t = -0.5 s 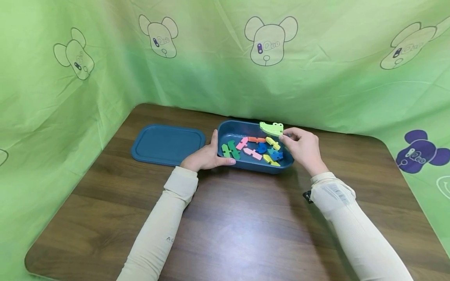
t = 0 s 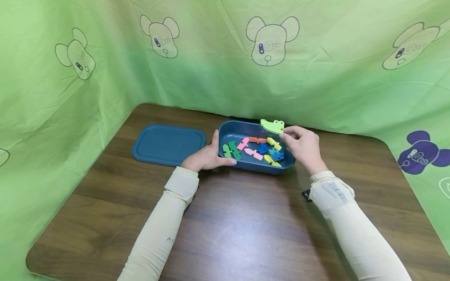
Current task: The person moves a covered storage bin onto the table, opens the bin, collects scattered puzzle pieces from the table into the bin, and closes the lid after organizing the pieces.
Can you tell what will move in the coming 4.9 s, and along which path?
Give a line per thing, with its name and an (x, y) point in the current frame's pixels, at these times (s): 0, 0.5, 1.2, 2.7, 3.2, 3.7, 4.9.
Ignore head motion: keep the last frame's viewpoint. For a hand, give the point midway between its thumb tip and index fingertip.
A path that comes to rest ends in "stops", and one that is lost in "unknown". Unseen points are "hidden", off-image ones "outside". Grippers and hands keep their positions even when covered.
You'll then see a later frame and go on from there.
light green crocodile head puzzle piece: (273, 126) (268, 144) (262, 143) (269, 144) stops
blue storage bin lid: (169, 145) (169, 145) (169, 145) (173, 146) (171, 142) (172, 135) (215, 128)
left hand: (238, 144) (238, 144) (221, 147) (164, 147) (161, 154) (159, 153) (199, 148)
right hand: (293, 133) (295, 141) (274, 139) (200, 154) (200, 150) (202, 150) (244, 148)

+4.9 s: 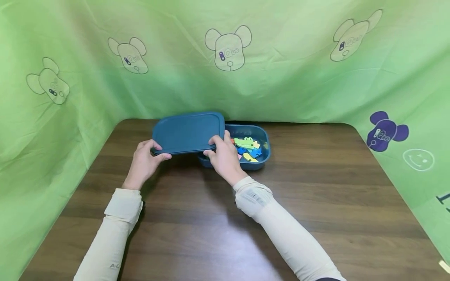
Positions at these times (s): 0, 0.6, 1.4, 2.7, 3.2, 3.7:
blue storage bin lid: (188, 133) (211, 135) (231, 141) stops
left hand: (177, 154) (199, 153) (220, 156) (224, 160) (224, 149) (236, 141)
right hand: (218, 148) (241, 151) (263, 158) (269, 161) (267, 151) (254, 142)

